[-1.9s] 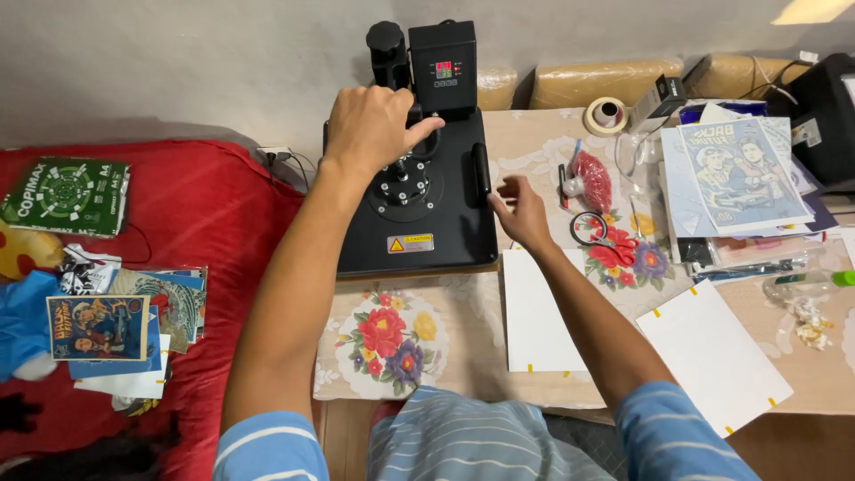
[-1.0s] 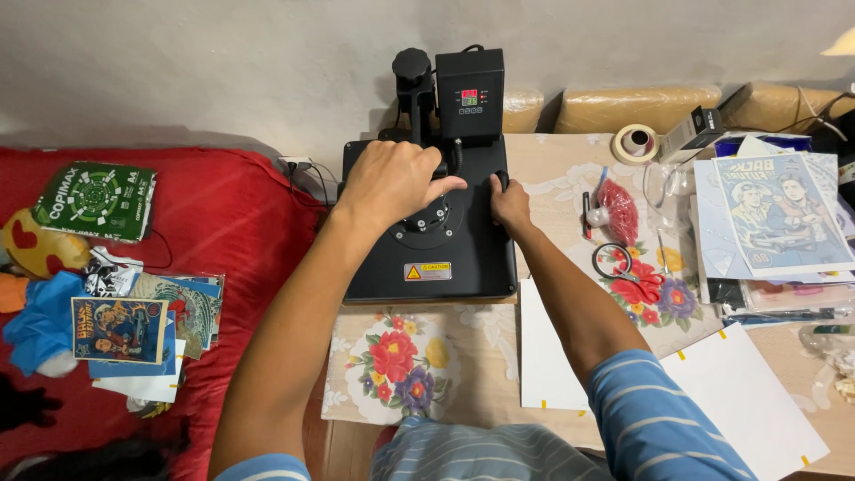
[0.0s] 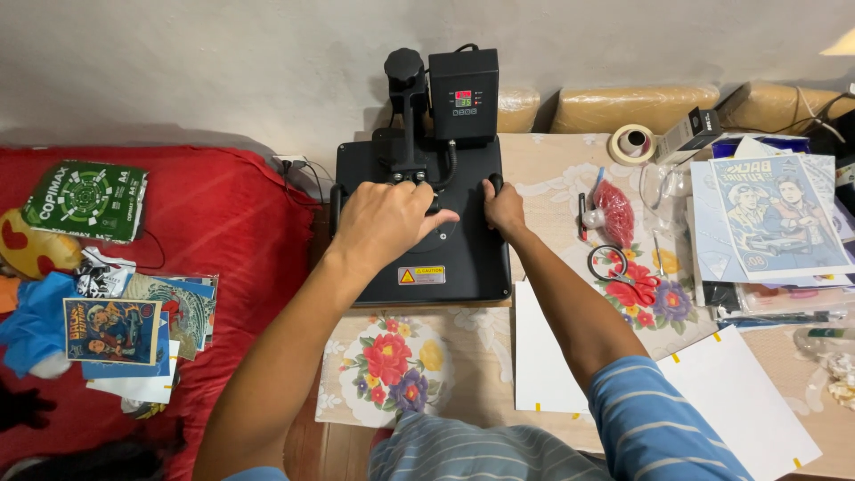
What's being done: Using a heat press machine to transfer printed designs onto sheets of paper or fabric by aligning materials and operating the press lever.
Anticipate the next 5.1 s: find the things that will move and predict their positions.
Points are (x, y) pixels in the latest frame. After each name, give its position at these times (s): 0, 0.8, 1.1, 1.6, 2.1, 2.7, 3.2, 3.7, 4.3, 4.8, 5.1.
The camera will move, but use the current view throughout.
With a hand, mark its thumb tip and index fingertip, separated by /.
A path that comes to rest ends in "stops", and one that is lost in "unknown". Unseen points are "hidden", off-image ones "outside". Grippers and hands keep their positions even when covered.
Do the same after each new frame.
black heat press lever with red collar: (399, 203) (413, 251) (413, 250) (416, 245) stops
left hand: (449, 214)/(417, 210) (447, 290)/(426, 299) (442, 279)/(430, 284) (437, 271)/(434, 277) (434, 269)/(435, 274) (442, 266)/(434, 273) (443, 265)/(435, 271) stops

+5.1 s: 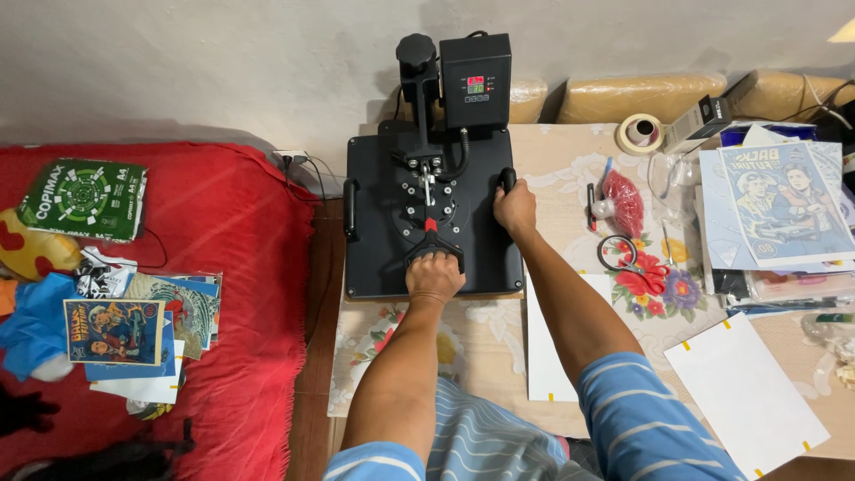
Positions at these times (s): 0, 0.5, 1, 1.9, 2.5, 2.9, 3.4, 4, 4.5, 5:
left hand: (461, 258)/(448, 267) (459, 258)/(447, 267) (460, 258)/(448, 267) (462, 255)/(449, 267) (460, 259)/(449, 268) (448, 265)/(448, 272) stops
right hand: (502, 187)/(512, 191) (501, 187)/(511, 191) (502, 187)/(511, 191) (502, 188)/(511, 192) (543, 226)/(550, 219) (554, 383)/(557, 372) (547, 408)/(553, 404) (547, 409)/(553, 410) (546, 408)/(551, 407) (549, 409)/(567, 399)

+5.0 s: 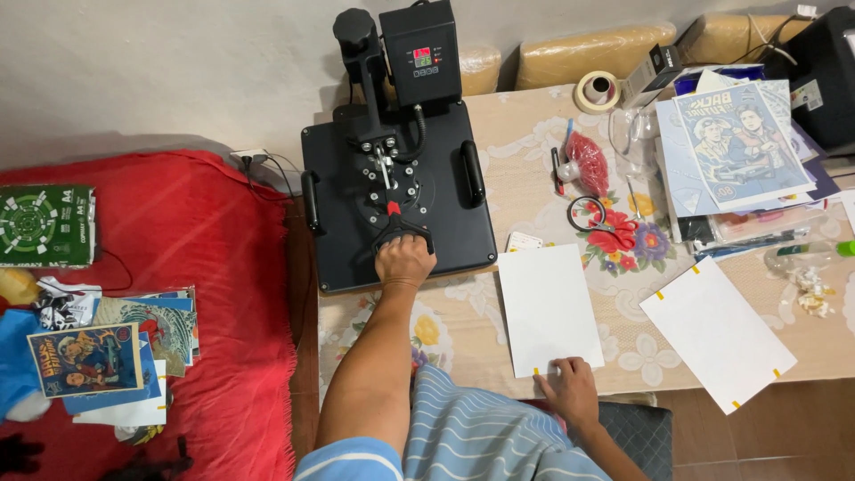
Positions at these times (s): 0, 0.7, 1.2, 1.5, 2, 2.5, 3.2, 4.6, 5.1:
right hand: (536, 375)/(552, 362) (538, 386)/(542, 372) (525, 377)/(532, 363) (526, 376)/(528, 373) (522, 397)/(528, 377) (536, 370)/(542, 360) (531, 389)/(531, 363) (532, 385)/(544, 353) (527, 388)/(527, 361)

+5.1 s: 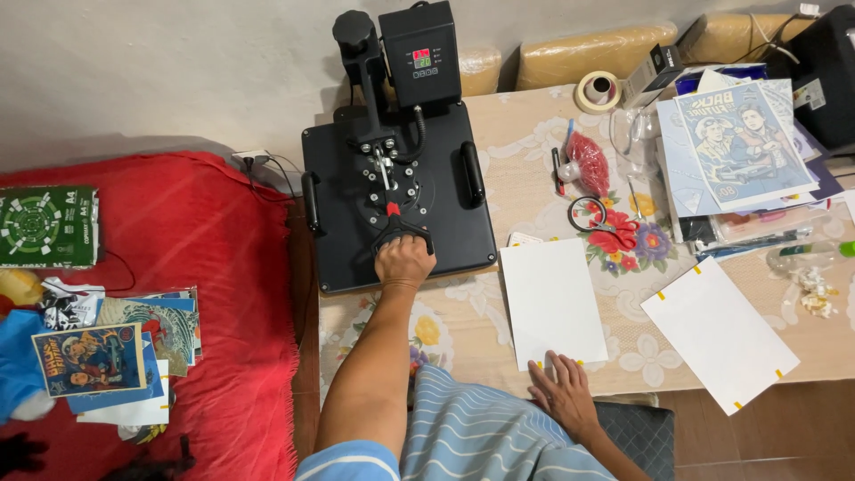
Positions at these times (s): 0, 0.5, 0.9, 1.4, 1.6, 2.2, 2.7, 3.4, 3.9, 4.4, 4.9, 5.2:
right hand: (528, 388)/(529, 361) (535, 388)/(544, 358) (530, 391)/(529, 363) (534, 387)/(537, 360) (531, 382)/(535, 360) (533, 371)/(535, 366) stops

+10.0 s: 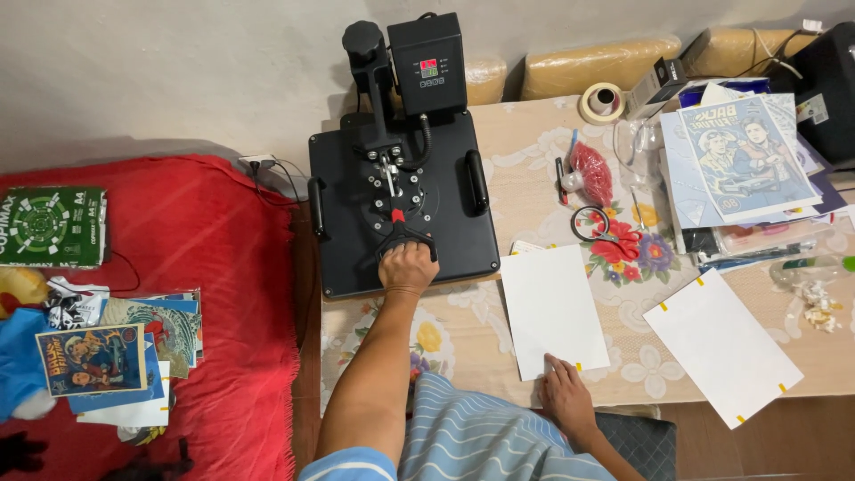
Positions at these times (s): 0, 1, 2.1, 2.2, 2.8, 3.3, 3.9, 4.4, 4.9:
right hand: (540, 378)/(545, 370) (542, 384)/(549, 387) (539, 383)/(544, 373) (548, 376)/(553, 367) (487, 191)/(496, 189) (468, 154)/(476, 172) (469, 169)/(478, 174) stops

